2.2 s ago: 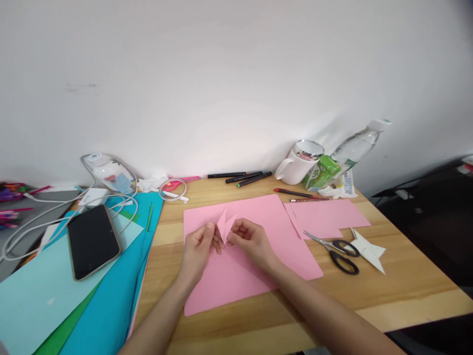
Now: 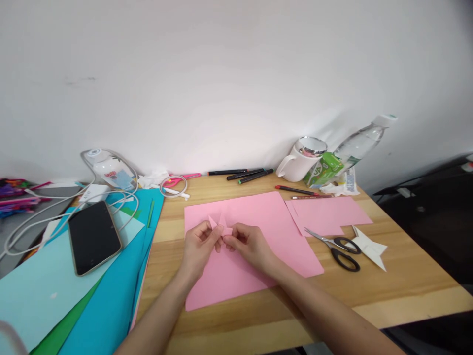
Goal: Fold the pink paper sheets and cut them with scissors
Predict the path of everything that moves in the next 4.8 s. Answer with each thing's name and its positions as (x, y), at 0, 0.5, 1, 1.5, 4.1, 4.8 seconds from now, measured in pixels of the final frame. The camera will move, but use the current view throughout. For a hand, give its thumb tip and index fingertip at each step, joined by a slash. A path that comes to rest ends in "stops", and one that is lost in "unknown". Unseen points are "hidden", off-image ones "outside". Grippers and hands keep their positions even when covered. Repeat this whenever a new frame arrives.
small folded pink origami piece: (220, 226) (219, 227) (238, 203) (224, 215) (268, 182) (268, 188)
left hand: (225, 225)/(222, 238) (223, 228)/(216, 238) (212, 219)/(212, 215) (226, 227)/(217, 210) unknown
right hand: (225, 237)/(233, 246) (221, 239)/(231, 245) (244, 209)/(244, 216) (234, 225)/(234, 214) (281, 186)/(279, 178) (285, 229)/(277, 220)

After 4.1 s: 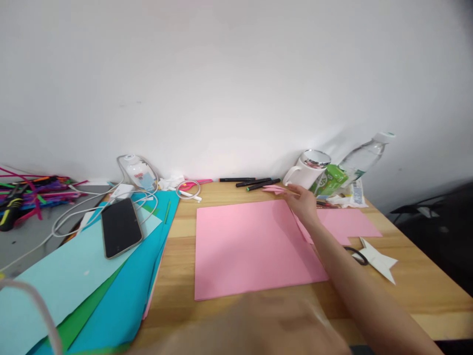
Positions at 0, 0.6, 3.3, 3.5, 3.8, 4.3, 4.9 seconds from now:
large pink paper sheet: (253, 247) (255, 244) (242, 305) (242, 302) (240, 293) (248, 271) (260, 270)
right hand: (287, 193)/(286, 186) (290, 232)/(283, 224) unknown

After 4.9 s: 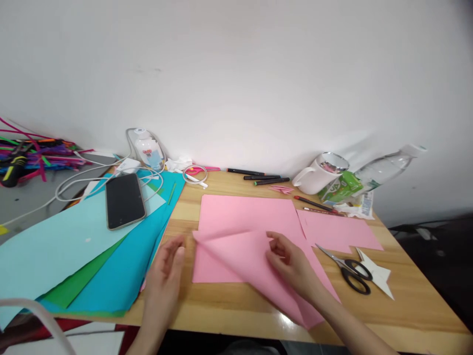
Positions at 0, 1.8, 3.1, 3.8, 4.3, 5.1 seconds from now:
large pink paper sheet: (262, 262) (268, 225) (248, 278) (249, 261) (245, 249) (246, 246)
stack of pink paper sheets: (242, 219) (237, 255) (235, 219) stops
left hand: (184, 247)/(182, 237) (191, 258)/(185, 241) (191, 266)/(194, 259) (204, 274)/(231, 251) (210, 269)/(221, 245) (214, 269)/(219, 245)
right hand: (268, 251)/(263, 238) (318, 316)/(294, 304) (245, 257)/(241, 248) (252, 237)/(251, 229) (250, 225)/(251, 228) (257, 227)/(258, 228)

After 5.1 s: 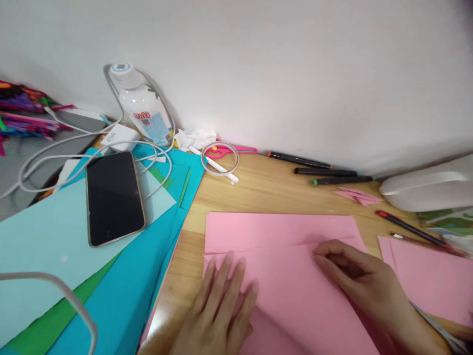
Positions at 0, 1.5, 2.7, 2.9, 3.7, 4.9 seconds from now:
large pink paper sheet: (299, 294) (300, 293) (310, 303) (312, 303) (309, 297) (307, 299)
left hand: (245, 316)/(255, 287) (234, 315)/(240, 283) (235, 317)/(245, 282) (235, 314)/(249, 282) (233, 315)/(248, 281) (234, 313)/(244, 281)
right hand: (315, 260)/(313, 257) (321, 265)/(322, 265) (321, 254)/(321, 257) (322, 253)/(320, 256) (323, 253)/(316, 247) (323, 256)/(317, 252)

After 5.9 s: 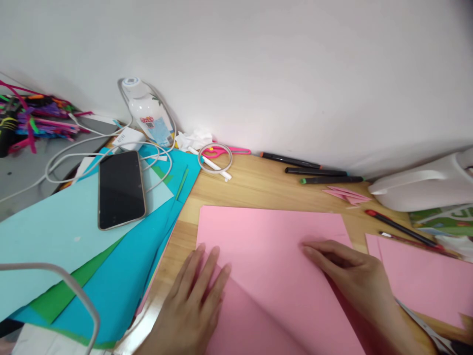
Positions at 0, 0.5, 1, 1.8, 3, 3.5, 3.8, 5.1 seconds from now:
large pink paper sheet: (287, 288) (287, 287) (287, 287) (287, 284) (287, 282) (291, 282) (293, 281) (296, 280)
left hand: (211, 295)/(230, 268) (213, 295)/(232, 267) (222, 298)/(230, 264) (227, 301)/(219, 257) (226, 301)/(219, 256) (226, 302)/(224, 253) (228, 300)/(225, 251) (226, 295)/(223, 249)
right hand: (306, 251)/(304, 247) (306, 251)/(304, 246) (306, 251)/(303, 246) (306, 247)/(304, 246) (309, 247)/(304, 245) (311, 246)/(304, 246) (312, 245)/(305, 247) (315, 243)/(307, 244)

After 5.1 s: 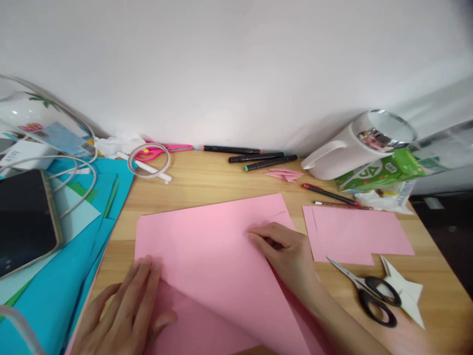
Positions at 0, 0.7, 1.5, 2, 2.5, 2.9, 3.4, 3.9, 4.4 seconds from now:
large pink paper sheet: (236, 278) (236, 279) (240, 283) (247, 296) (247, 292) (250, 292) stops
left hand: (170, 316)/(159, 268) (171, 321)/(159, 270) (157, 306)/(159, 274) (145, 286)/(160, 279) (149, 288)/(170, 256) (173, 283)/(169, 257) (173, 288)/(187, 255) (190, 284)/(193, 262) (209, 294)/(197, 251)
right hand: (255, 234)/(247, 237) (254, 235)/(247, 239) (254, 237)/(247, 236) (233, 249)/(245, 255) unknown

